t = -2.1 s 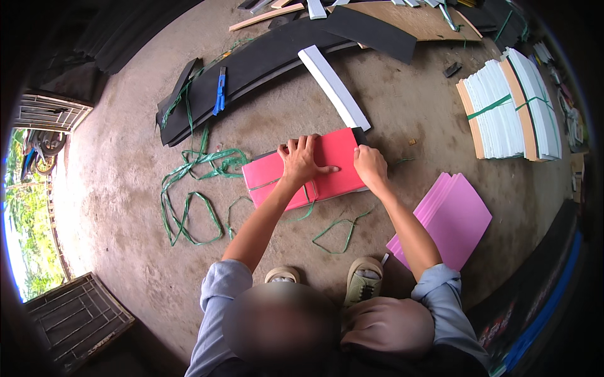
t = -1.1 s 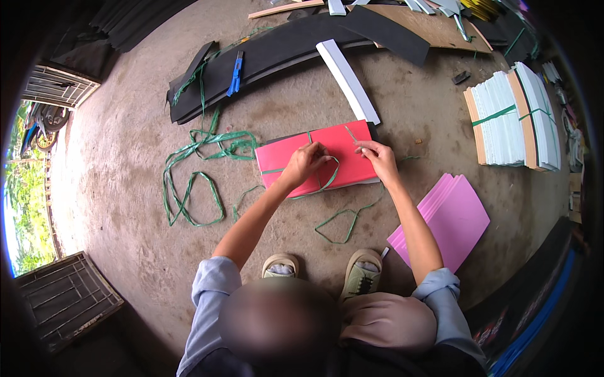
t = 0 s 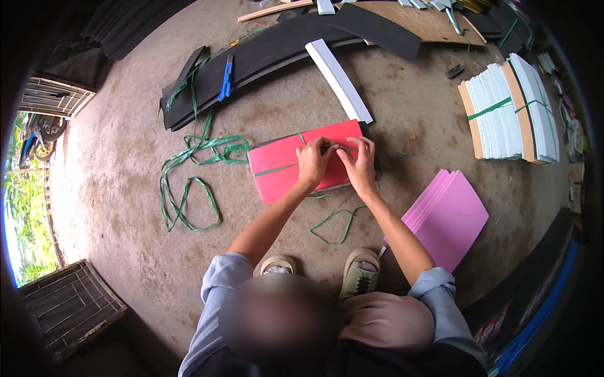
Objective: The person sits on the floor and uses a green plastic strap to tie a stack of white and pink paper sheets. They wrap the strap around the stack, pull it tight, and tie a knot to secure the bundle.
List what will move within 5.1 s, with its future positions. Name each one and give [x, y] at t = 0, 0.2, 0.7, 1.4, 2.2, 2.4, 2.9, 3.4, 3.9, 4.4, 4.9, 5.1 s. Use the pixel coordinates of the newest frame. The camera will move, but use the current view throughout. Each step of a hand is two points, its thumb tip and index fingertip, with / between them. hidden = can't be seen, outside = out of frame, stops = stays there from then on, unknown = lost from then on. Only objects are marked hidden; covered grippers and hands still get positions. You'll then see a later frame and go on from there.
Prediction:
green plastic strap: [334, 147] [343, 145] [357, 140] [345, 140] [366, 141] [369, 141] [369, 141] [368, 140] [369, 142] [370, 139] [371, 140] [381, 143]
left hand: [336, 147]/[330, 144] [337, 144]/[331, 141] [338, 142]/[331, 141] [339, 144]/[333, 141] [343, 126]/[339, 129] [351, 131]/[344, 131] [367, 144]/[361, 142] [362, 139]/[354, 136] [362, 145]/[364, 140] [365, 137]/[359, 134] [365, 137]/[357, 134] [369, 139]/[362, 136]
right hand: [345, 148]/[348, 143] [356, 151]/[358, 149] [393, 127]/[398, 118] [351, 139]/[350, 139] [368, 139]/[373, 140] [371, 138]/[374, 138] [372, 136]/[374, 137] [373, 145]/[374, 142] [372, 144]/[374, 139] [411, 133]/[402, 128] [385, 146]/[380, 148] [427, 153]/[424, 162]

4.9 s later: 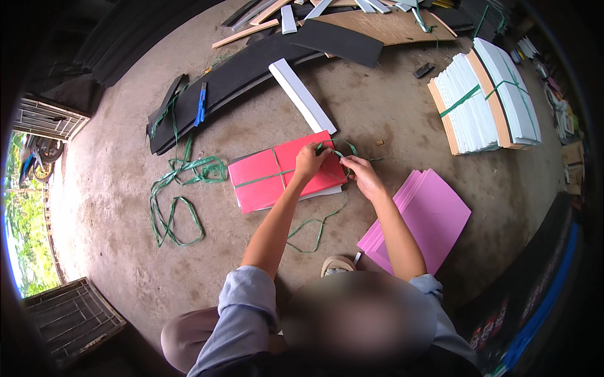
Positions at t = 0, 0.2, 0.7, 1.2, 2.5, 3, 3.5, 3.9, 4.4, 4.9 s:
green plastic strap: [337, 154] [346, 155] [350, 151] [332, 153] [338, 156] [339, 160] [343, 162] [342, 150] stops
left hand: [331, 151]/[325, 149] [335, 152]/[330, 150] [335, 149]/[329, 145] [329, 154]/[326, 152] [336, 154]/[331, 147] [336, 163]/[331, 162] [341, 153]/[337, 153] [345, 158]/[340, 156] [340, 156]/[336, 153] [337, 161]/[332, 155]
right hand: [350, 158]/[347, 160] [391, 159]/[389, 169] [457, 153]/[470, 153] [342, 150]/[353, 158] [343, 155]/[350, 167] [341, 154]/[349, 166] [346, 166]/[353, 171] [343, 135]/[343, 134] [349, 158]/[346, 151] [348, 159]/[350, 155]

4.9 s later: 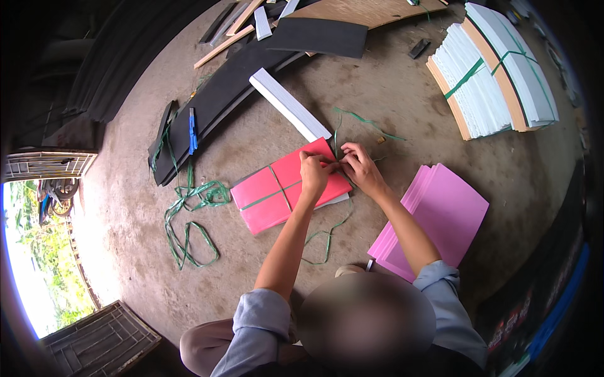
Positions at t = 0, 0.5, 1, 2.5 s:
right hand: [346, 165]/[348, 161] [344, 166]/[346, 161] [344, 162]/[345, 159] [461, 127]/[474, 123]

